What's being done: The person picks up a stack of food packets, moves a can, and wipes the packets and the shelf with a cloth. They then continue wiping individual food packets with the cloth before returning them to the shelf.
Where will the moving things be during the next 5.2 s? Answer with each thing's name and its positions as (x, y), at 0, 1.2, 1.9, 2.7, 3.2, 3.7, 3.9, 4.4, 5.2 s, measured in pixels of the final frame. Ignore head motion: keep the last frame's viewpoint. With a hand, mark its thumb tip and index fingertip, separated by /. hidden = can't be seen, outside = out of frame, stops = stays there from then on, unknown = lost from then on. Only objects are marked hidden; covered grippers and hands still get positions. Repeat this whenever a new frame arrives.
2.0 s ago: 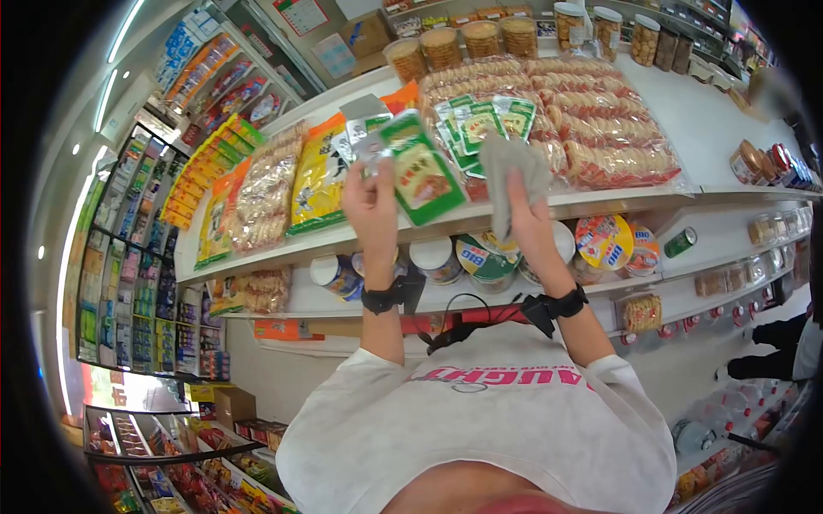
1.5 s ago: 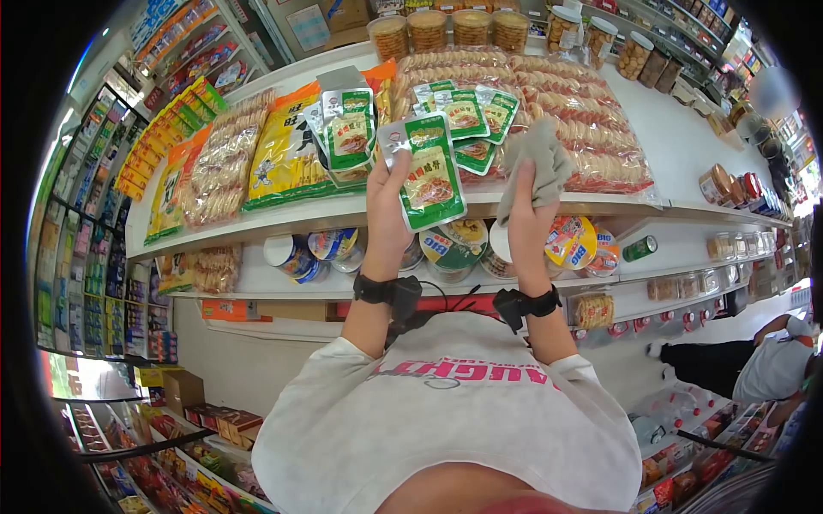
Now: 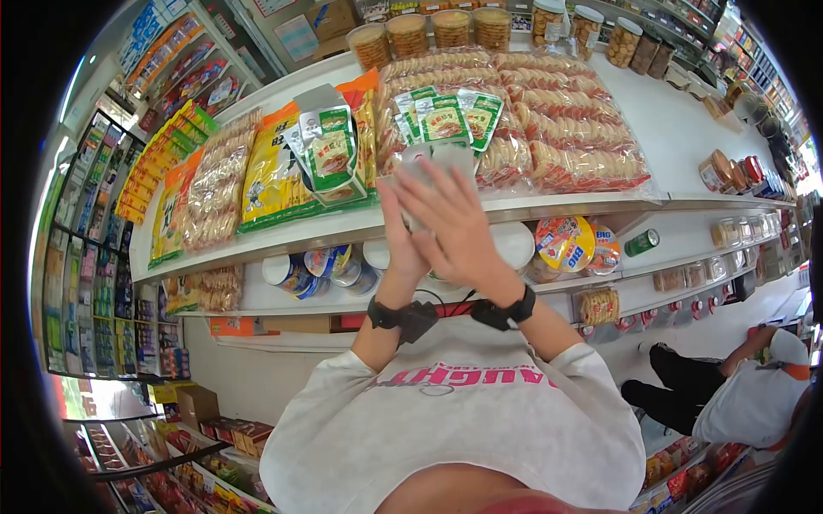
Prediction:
grey cloth: (431, 173) (452, 197) (496, 149) (504, 166) (486, 161) (437, 184) (497, 156) (371, 207) (371, 249)
green and white food packet: (431, 167) (430, 157) (458, 136) (467, 127) stops
green and white food packet: (331, 153) (331, 153) (331, 153) (328, 150) (408, 191) (409, 231) (407, 220) (381, 181) (368, 184)
left hand: (379, 183)/(422, 162) (410, 176)/(433, 168) (449, 160)/(414, 125) (331, 160)/(300, 146) (384, 200)/(370, 194) (378, 208)/(391, 185) (361, 199)/(386, 181) (326, 199)/(365, 167) (325, 219)/(356, 187)
right hand: (416, 232)/(403, 185) (440, 221)/(439, 172) (503, 148)/(496, 143) (535, 165)/(512, 151) (511, 160)/(484, 144) (429, 186)/(428, 172) (482, 166)/(484, 153) (377, 235)/(356, 193) (369, 263)/(354, 213)

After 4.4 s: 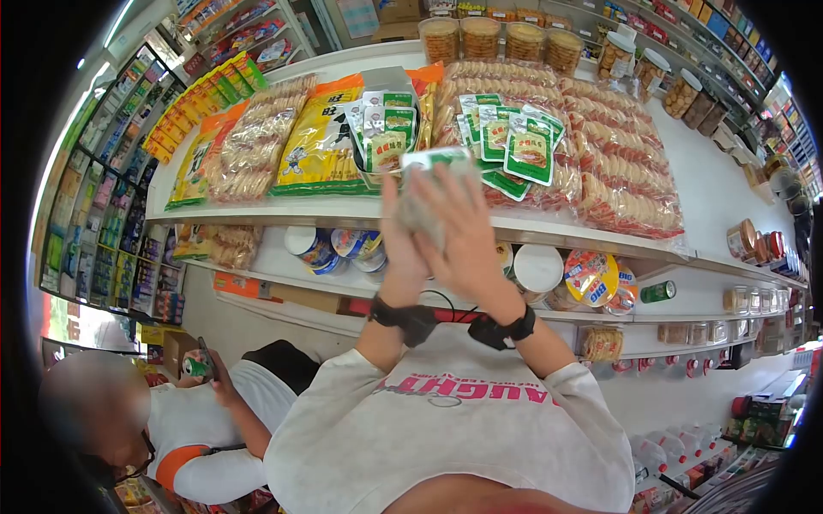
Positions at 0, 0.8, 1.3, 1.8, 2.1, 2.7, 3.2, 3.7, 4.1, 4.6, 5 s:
grey cloth: (431, 203) (421, 245) (429, 194) (443, 210) (437, 218) (537, 157) (547, 183) (445, 195) (475, 171) (433, 199) (387, 187)
green and white food packet: (437, 177) (421, 178) (405, 201) (429, 173) (423, 172) (489, 150) (467, 139) stops
green and white food packet: (387, 148) (387, 148) (387, 148) (387, 148) (387, 148) (387, 148) (387, 148) (385, 148) (383, 144) (384, 200) (400, 242)
left hand: (383, 182)/(430, 161) (379, 203)/(414, 178) (393, 213)/(400, 197) (382, 207)/(373, 179) (406, 205)/(421, 194) (486, 187)/(474, 145) (479, 195)/(477, 167) (383, 163)/(359, 148) (363, 147)/(352, 146) (347, 190)/(361, 173) (353, 228)/(384, 192)
right hand: (429, 232)/(420, 185) (415, 259)/(413, 204) (418, 214)/(423, 198) (437, 234)/(445, 195) (441, 240)/(441, 195) (533, 168)/(539, 161) (547, 191)/(537, 181) (443, 203)/(449, 177) (496, 169)/(471, 162) (424, 202)/(427, 188) (383, 211)/(376, 173)

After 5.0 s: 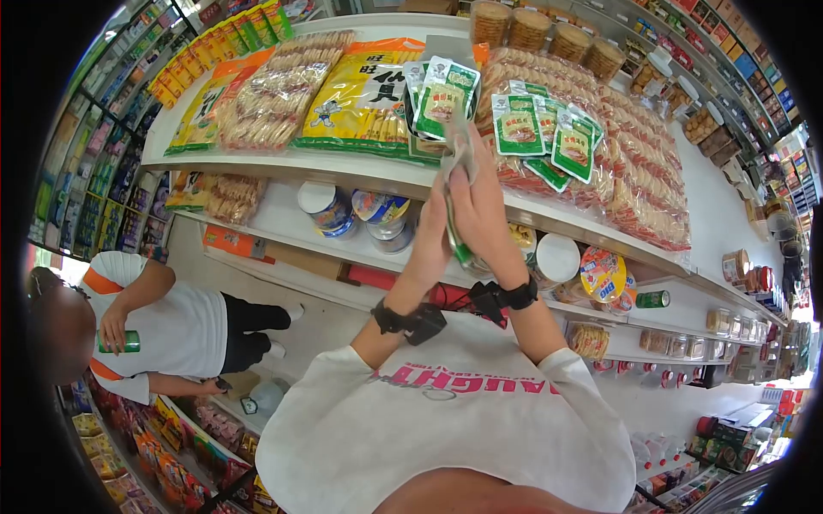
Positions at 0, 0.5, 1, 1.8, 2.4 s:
grey cloth: (462, 154) (476, 165) (348, 186) (326, 230) (413, 229)
green and white food packet: (454, 212) (436, 195) (355, 191) (296, 232) (396, 197)
left hand: (423, 190)/(450, 159) (408, 183)/(429, 155) (324, 198)/(362, 167) (259, 224)/(281, 211) (398, 200)/(393, 179)
right hand: (453, 178)/(451, 137) (453, 181)/(451, 165) (359, 233)/(334, 186) (312, 247)/(318, 235) (414, 255)/(406, 222)

